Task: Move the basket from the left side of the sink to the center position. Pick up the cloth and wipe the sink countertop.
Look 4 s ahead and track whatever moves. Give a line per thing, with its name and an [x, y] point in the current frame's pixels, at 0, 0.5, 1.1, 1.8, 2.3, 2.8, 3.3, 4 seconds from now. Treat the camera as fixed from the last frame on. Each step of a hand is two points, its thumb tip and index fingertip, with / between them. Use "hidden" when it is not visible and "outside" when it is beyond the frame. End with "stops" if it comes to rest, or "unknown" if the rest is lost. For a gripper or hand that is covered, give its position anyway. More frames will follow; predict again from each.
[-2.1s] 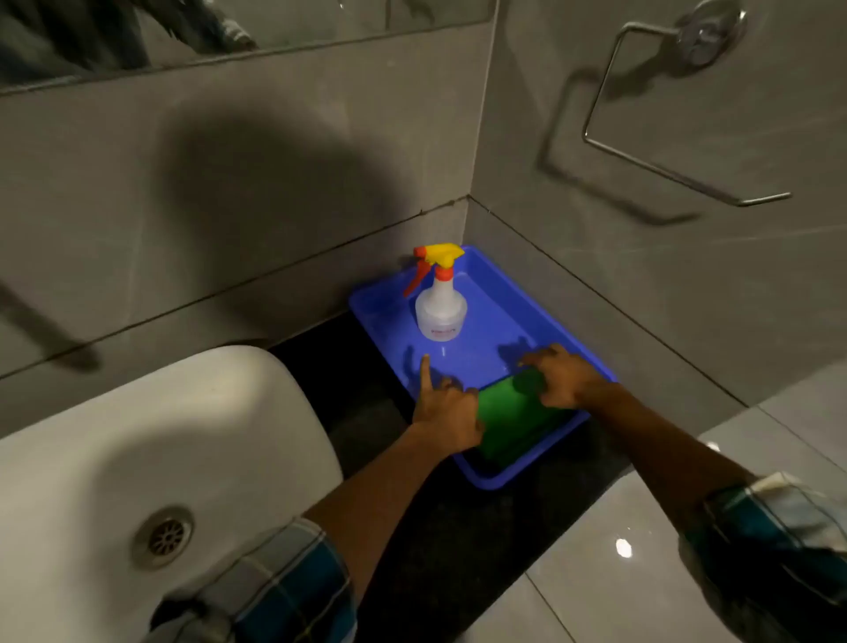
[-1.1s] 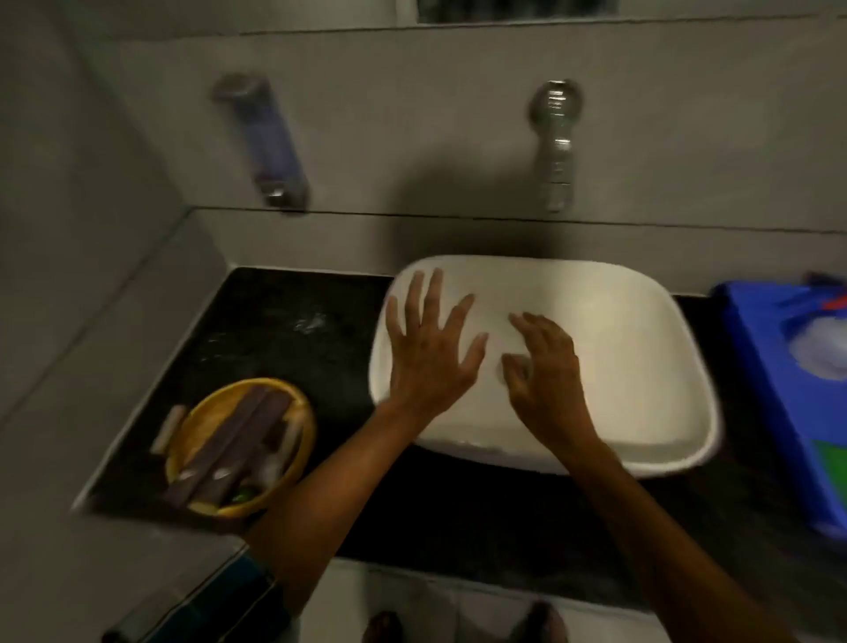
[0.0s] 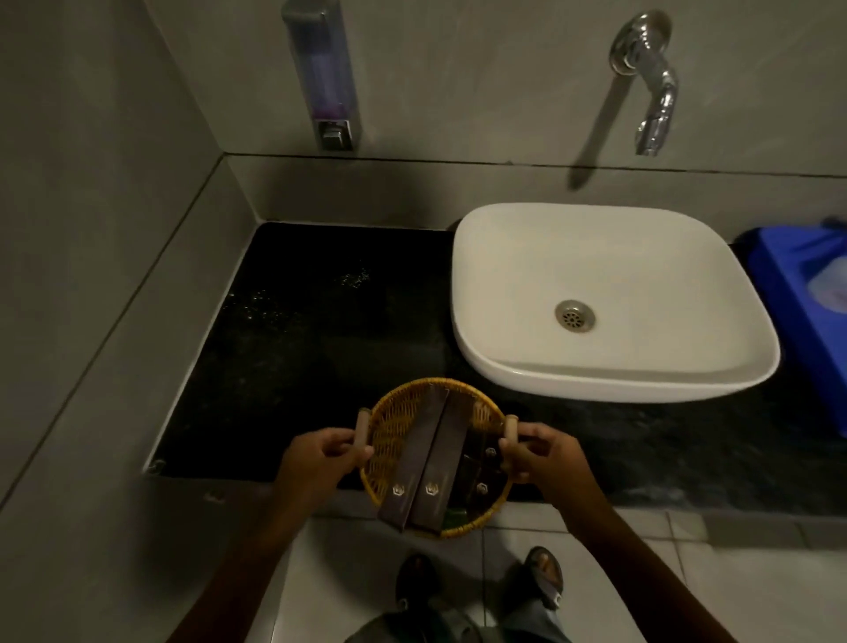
round wicker basket with toiletries: [435, 457] [478, 460] stops
green cleaning cloth: outside outside outside outside [579, 291] [383, 351] [407, 290] [407, 264]
left hand: [372, 452]/[366, 437] [448, 403]/[435, 383] outside outside [530, 296]/[522, 266] [310, 379]/[288, 359] [273, 390]/[242, 365] [273, 390]/[244, 366]
right hand: [508, 448]/[505, 436] [605, 435]/[611, 426] outside outside [632, 245]/[642, 214] [358, 309]/[375, 279] [374, 282]/[384, 263] [380, 273]/[390, 249]

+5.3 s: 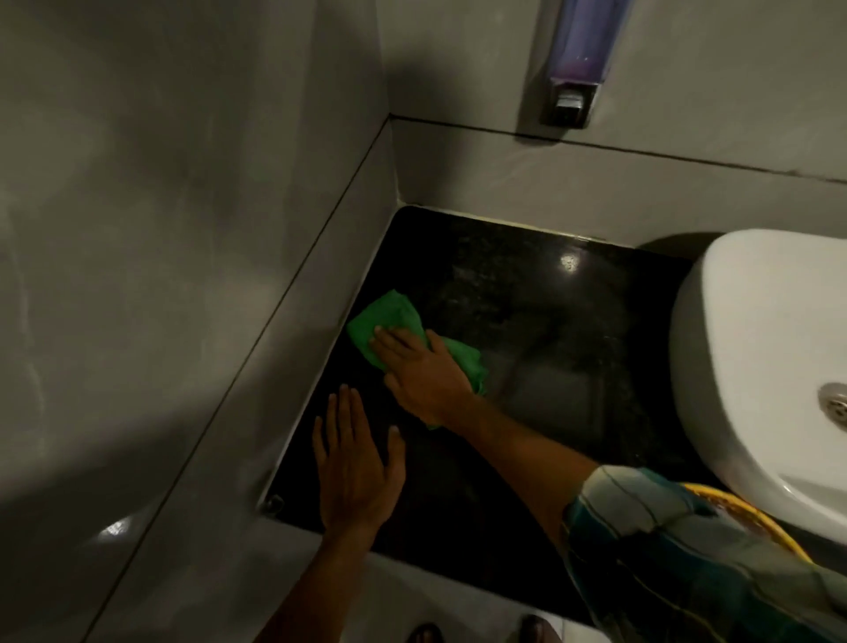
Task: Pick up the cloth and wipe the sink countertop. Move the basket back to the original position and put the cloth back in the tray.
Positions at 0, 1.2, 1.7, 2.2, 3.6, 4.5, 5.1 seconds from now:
green cleaning cloth: [413, 345] [593, 287] [425, 324] [616, 353] [492, 457] [496, 466] [555, 317]
left hand: [394, 428]/[353, 392] [390, 437]/[353, 384] [388, 439]/[352, 388] [389, 441]/[351, 385] [357, 450]/[335, 407] [475, 473]/[478, 449] [500, 305]/[483, 281]
right hand: [389, 376]/[375, 340] [566, 286]/[584, 267] [400, 351]/[403, 314] [573, 345]/[598, 324] [449, 460]/[470, 424] [521, 446]/[540, 358] [600, 325]/[614, 268]

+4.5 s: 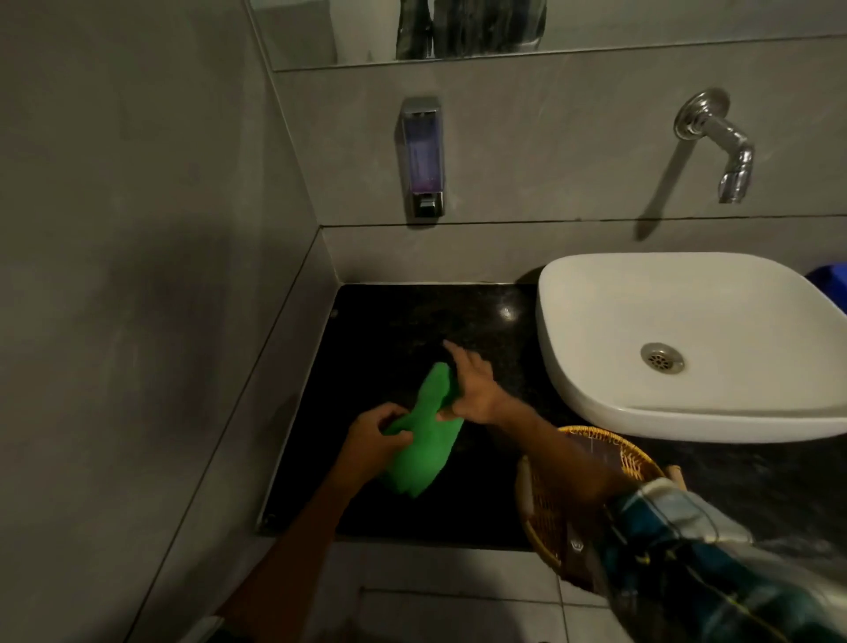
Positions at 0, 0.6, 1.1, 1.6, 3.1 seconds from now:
round wicker basket with toiletries: [593, 506] [593, 506] [593, 506] [483, 472] [490, 405]
green cleaning cloth: [425, 432] [454, 333] [467, 335] [467, 335] [662, 258]
left hand: [409, 436]/[410, 423] [416, 333]/[403, 321] [535, 478]/[504, 449] [419, 426]/[386, 420] [604, 256]/[594, 233]
right hand: [441, 417]/[445, 359] [483, 332]/[485, 294] [682, 451]/[691, 441] [539, 453]/[541, 431] [708, 246]/[712, 239]

